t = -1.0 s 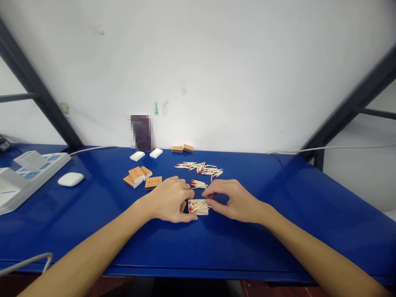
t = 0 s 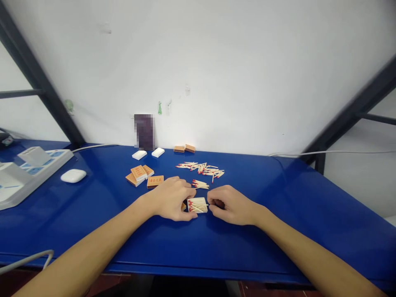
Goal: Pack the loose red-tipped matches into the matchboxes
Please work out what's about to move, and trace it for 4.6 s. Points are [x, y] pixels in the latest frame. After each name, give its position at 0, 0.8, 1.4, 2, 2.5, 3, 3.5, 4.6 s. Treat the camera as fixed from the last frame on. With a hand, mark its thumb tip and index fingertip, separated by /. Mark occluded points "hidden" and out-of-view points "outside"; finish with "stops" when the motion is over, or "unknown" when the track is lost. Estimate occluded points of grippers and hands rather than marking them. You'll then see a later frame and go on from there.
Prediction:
white matchbox tray: [197, 205] [202, 207] [203, 199] [200, 199] [198, 203] [202, 209] [201, 205] [202, 194]
bunch of red-tipped matches: [198, 206] [201, 207] [203, 199] [200, 200] [198, 203] [202, 210] hidden hidden
bunch of red-tipped matches: [200, 183] [200, 183] [200, 183] [200, 183] [200, 183] [203, 186] [204, 199] [201, 193]
left hand: [196, 217]/[186, 204] [199, 215]/[200, 199] [201, 205]/[204, 193] [200, 206]/[198, 196] [196, 212]/[191, 200] [198, 220]/[195, 209] [197, 215]/[194, 206] [200, 204]/[202, 191]
right hand: [213, 206]/[219, 211] [208, 198]/[209, 201] [211, 189]/[210, 192] [209, 192]/[205, 186] [205, 189]/[195, 183] [205, 188]/[199, 188] [208, 200]/[202, 200] [215, 182]/[209, 182]

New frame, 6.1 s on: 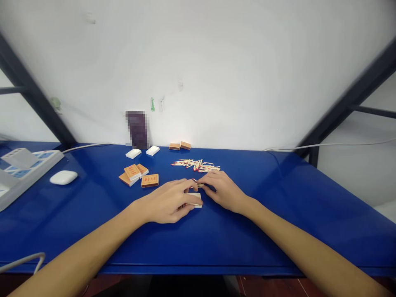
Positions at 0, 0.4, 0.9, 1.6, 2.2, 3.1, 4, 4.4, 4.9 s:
white matchbox tray: [195, 200] [193, 200] [193, 199] [191, 198] [189, 200] [191, 207] stops
left hand: [193, 205]/[201, 207] [191, 209]/[196, 198] [185, 200]/[186, 202] [196, 203]/[196, 195] [192, 208]/[198, 190] [193, 208]/[190, 194] [195, 201]/[190, 194] [188, 199]/[187, 198] [189, 200]/[183, 203]
right hand: [204, 186]/[197, 186] [204, 188]/[198, 190] [204, 188]/[199, 190] [205, 186]/[206, 188] [205, 182]/[205, 186] [205, 187]/[204, 190] [210, 188]/[209, 190] [201, 189]/[196, 183] [203, 191]/[201, 192]

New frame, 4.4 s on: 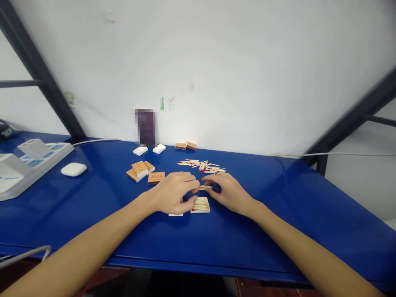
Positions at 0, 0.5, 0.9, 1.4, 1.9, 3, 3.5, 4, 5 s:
bunch of red-tipped matches: [205, 187] [204, 192] [205, 192] [203, 190] [204, 188] [203, 186] [199, 203] [196, 204] hidden
left hand: [194, 197]/[193, 197] [196, 198]/[189, 202] [196, 196]/[189, 201] [198, 191]/[200, 188] [200, 189]/[198, 190] [199, 189]/[198, 188] [197, 189]/[197, 191] [197, 187]/[196, 189] [194, 203]/[190, 205]
right hand: [207, 189]/[201, 183] [208, 192]/[207, 192] [207, 192]/[208, 193] [208, 191]/[204, 191] [206, 191]/[203, 191] [209, 187]/[207, 190] [206, 204]/[206, 213] [201, 204]/[193, 203] [212, 195]/[206, 196]

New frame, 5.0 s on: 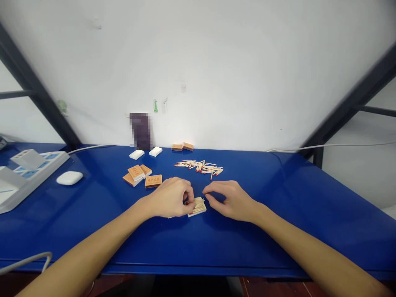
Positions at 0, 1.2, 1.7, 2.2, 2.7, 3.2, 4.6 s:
white matchbox tray: [197, 207] [196, 206] [196, 200] [196, 195] [196, 197] [199, 196] [194, 198]
orange matchbox sleeve: [172, 212] [172, 212] [172, 212] [172, 212] [172, 212] [181, 205] [182, 197]
left hand: [192, 205]/[189, 207] [195, 216]/[189, 203] [195, 209]/[192, 198] [196, 196]/[193, 189] [188, 181]/[187, 183] [191, 176]/[191, 184] [190, 172]/[190, 185]
right hand: [209, 195]/[203, 197] [212, 200]/[209, 206] [210, 201]/[202, 200] [203, 201]/[198, 194] [203, 201]/[193, 191] [204, 203]/[197, 191] [200, 205]/[200, 205]

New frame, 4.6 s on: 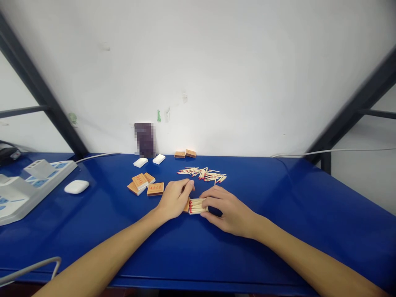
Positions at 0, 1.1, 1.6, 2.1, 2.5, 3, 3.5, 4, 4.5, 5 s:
orange matchbox sleeve: [185, 206] [192, 211] [186, 193] [151, 191] [150, 199] stops
white matchbox tray: [140, 163] [140, 163] [141, 163] [141, 163] hidden hidden hidden hidden [166, 178] [166, 178]
white matchbox tray: [159, 159] [159, 159] [159, 159] [159, 159] [158, 160] [173, 158] [193, 192] [183, 182] [177, 179] [177, 179]
orange matchbox sleeve: [191, 153] [191, 153] [191, 153] [191, 153] [188, 153] [188, 157] [214, 173] [204, 201] stops
left hand: [193, 179]/[193, 193] [194, 182]/[198, 194] [150, 158]/[152, 163] [138, 163]/[143, 162] [159, 157]/[154, 160] [175, 163]/[173, 159] [191, 198]/[187, 190] [181, 185]/[185, 171] [203, 220]/[214, 199] [198, 205]/[202, 188]
right hand: [204, 213]/[204, 213] [197, 220]/[190, 207] [190, 200]/[189, 196] [155, 192]/[159, 189] [183, 159]/[184, 152] [182, 162]/[187, 160] [204, 174]/[210, 179] [204, 201]/[198, 186] [228, 179]/[220, 177] [225, 180]/[222, 181]

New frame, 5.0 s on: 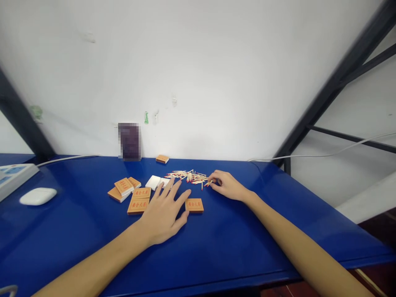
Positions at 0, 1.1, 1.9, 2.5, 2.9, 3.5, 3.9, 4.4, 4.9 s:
white matchbox tray: [166, 182] [166, 182] [166, 182] [166, 182] [166, 182] [166, 182] [166, 182] [167, 184] [176, 192]
orange matchbox sleeve: [194, 205] [193, 217] [193, 218] [196, 211] [197, 217] stops
few red-tipped matches: [209, 183] [198, 197] stops
left hand: [187, 209]/[191, 192] [188, 223]/[196, 213] [189, 227]/[198, 212] [188, 226]/[198, 209] [183, 218]/[201, 207] [191, 222]/[199, 204] [174, 198]/[187, 195] [171, 195]/[167, 185] [175, 199]/[174, 198]
right hand: [211, 184]/[208, 184] [203, 188]/[199, 188] [200, 187]/[198, 192] [204, 190]/[203, 193] [201, 190]/[202, 194] [203, 193]/[200, 195] [199, 199]/[199, 196] stops

